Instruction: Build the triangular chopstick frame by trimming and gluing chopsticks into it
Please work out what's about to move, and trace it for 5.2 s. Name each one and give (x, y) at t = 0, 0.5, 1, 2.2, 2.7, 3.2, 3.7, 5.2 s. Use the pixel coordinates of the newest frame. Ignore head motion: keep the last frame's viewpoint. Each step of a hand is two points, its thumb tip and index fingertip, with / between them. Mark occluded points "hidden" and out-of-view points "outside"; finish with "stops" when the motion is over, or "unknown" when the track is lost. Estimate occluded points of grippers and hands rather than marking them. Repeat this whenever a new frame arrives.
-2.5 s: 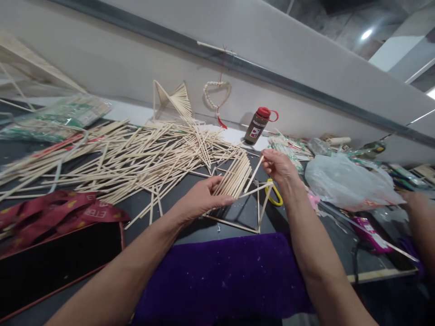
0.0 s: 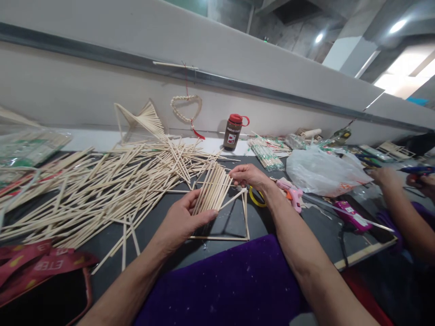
single wooden chopstick: (224, 193) (218, 193) (216, 192) (217, 193) (217, 194) (214, 193) (216, 194) (186, 264)
left hand: (216, 210)/(207, 192) (206, 210)/(203, 190) (206, 207)/(204, 189) (207, 212)/(204, 189) (206, 213)/(206, 190) (207, 211)/(205, 189) (207, 211)/(205, 190) (223, 212)/(219, 207)
right hand: (231, 177)/(229, 176) (231, 181)/(228, 180) (234, 180)/(229, 179) (231, 181)/(227, 180) (230, 183)/(227, 181) (231, 181)/(227, 179) (230, 181)/(227, 180) (230, 209)/(221, 216)

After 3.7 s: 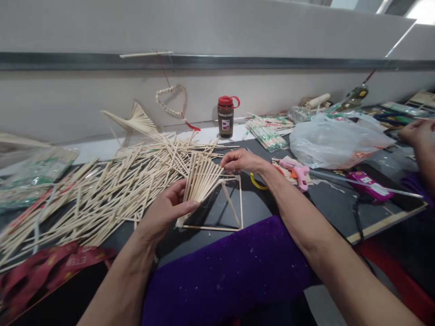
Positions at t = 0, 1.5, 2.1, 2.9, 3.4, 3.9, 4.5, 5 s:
single wooden chopstick: (212, 184) (159, 261) (185, 274) (196, 237) (201, 239) (208, 229) (211, 241) (212, 249)
scissors with yellow and red handles: (259, 179) hidden hidden (255, 168) (264, 153) (334, 229) (316, 262) (281, 269)
left hand: (200, 203)/(199, 181) (194, 206)/(196, 199) (205, 229)/(214, 233) (202, 218)/(208, 214) (207, 222)/(212, 219) (216, 224)/(222, 223) (221, 239)/(227, 236) (221, 253)/(230, 255)
right hand: (225, 169)/(222, 169) (198, 202)/(190, 210) (212, 221)/(199, 229) (267, 172)/(265, 164) (274, 149)/(270, 136) (327, 219)/(306, 173) (318, 307)/(294, 237) (279, 304)/(265, 244)

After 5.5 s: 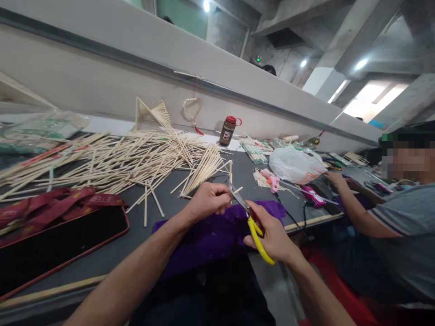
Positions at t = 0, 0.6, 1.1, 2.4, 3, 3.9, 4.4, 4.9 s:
single wooden chopstick: (225, 197) (227, 199) (227, 198) (231, 199) (227, 199) (223, 189) (222, 190) (226, 189)
scissors with yellow and red handles: (252, 222) (255, 225) (262, 217) (255, 221) (258, 220) (246, 173) (247, 167) (258, 173)
left hand: (228, 200)/(231, 206) (229, 202)/(232, 205) (232, 200)/(229, 206) (235, 199)/(235, 207) (238, 198)/(237, 204) (231, 185)/(231, 188) stops
right hand: (248, 239)/(244, 204) (243, 232)/(244, 206) (251, 227)/(244, 205) (247, 221)/(244, 203) (254, 220)/(248, 205) (243, 174)/(246, 169) (244, 174)/(241, 172) (236, 175)/(236, 176)

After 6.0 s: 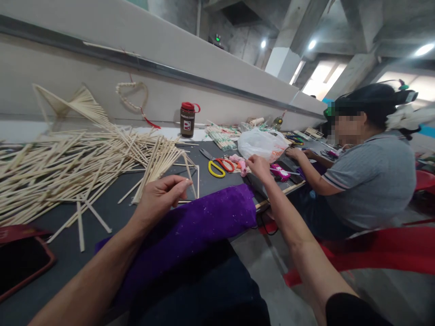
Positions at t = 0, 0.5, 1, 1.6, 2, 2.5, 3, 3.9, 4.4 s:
single wooden chopstick: (181, 187) (183, 188) (183, 188) (161, 173) (172, 177) (133, 175) (125, 179) (162, 243) (162, 236)
pink hot glue gun: (240, 163) (248, 157) (255, 152) (217, 174) (206, 198) (244, 169) (221, 135) (217, 172) (221, 167)
left hand: (190, 183)/(191, 187) (192, 185)/(193, 188) (192, 186)/(193, 190) (173, 175)/(180, 172) (178, 177)/(184, 174) (157, 174)/(156, 168) (144, 181)/(150, 178) (193, 239)/(195, 223) (191, 234)/(194, 219)

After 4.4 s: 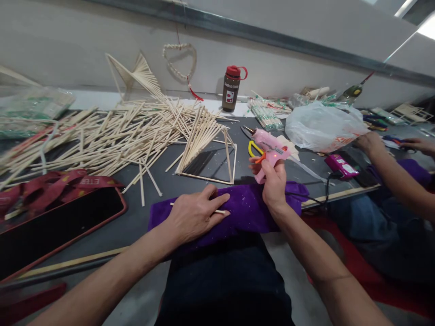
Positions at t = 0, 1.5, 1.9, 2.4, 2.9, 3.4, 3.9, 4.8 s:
single wooden chopstick: (199, 208) (169, 118) (177, 139) (168, 140) (165, 142) (166, 139) stops
pink hot glue gun: (269, 149) (264, 113) (255, 124) (251, 131) (244, 132) (244, 130) (243, 130) (259, 125)
left hand: (226, 214)/(229, 199) (190, 120)/(192, 118) (188, 136)/(189, 135) (191, 139)/(189, 139) (189, 141)/(182, 142) (190, 139)/(183, 142) (191, 139)/(183, 143) (193, 139)/(186, 142)
right hand: (264, 163)/(264, 158) (260, 115)/(255, 119) (249, 126)/(247, 136) (248, 130)/(246, 140) (248, 132)/(252, 142) (247, 131)/(254, 141) (246, 132)/(249, 142) (262, 125)/(261, 127)

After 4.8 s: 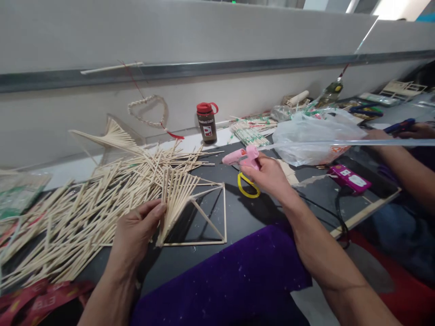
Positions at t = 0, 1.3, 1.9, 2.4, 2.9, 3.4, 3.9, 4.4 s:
single wooden chopstick: (140, 216) (116, 221) (144, 228) (168, 193) (183, 193) (191, 197) (196, 195) (197, 195)
pink hot glue gun: (245, 158) (286, 177) stops
left hand: (168, 205)/(166, 203) (145, 208)/(152, 202) (163, 225)/(169, 218) (144, 215)/(140, 208) (158, 214)/(156, 204) (164, 215)/(166, 205) (170, 215)/(171, 208) (170, 219)/(172, 209)
right hand: (244, 167)/(245, 166) (286, 182)/(287, 179) (144, 220)/(142, 225) (193, 176)/(191, 172) (207, 174)/(201, 176) (207, 178)/(202, 177) (205, 183)/(198, 183) (203, 181)/(200, 185)

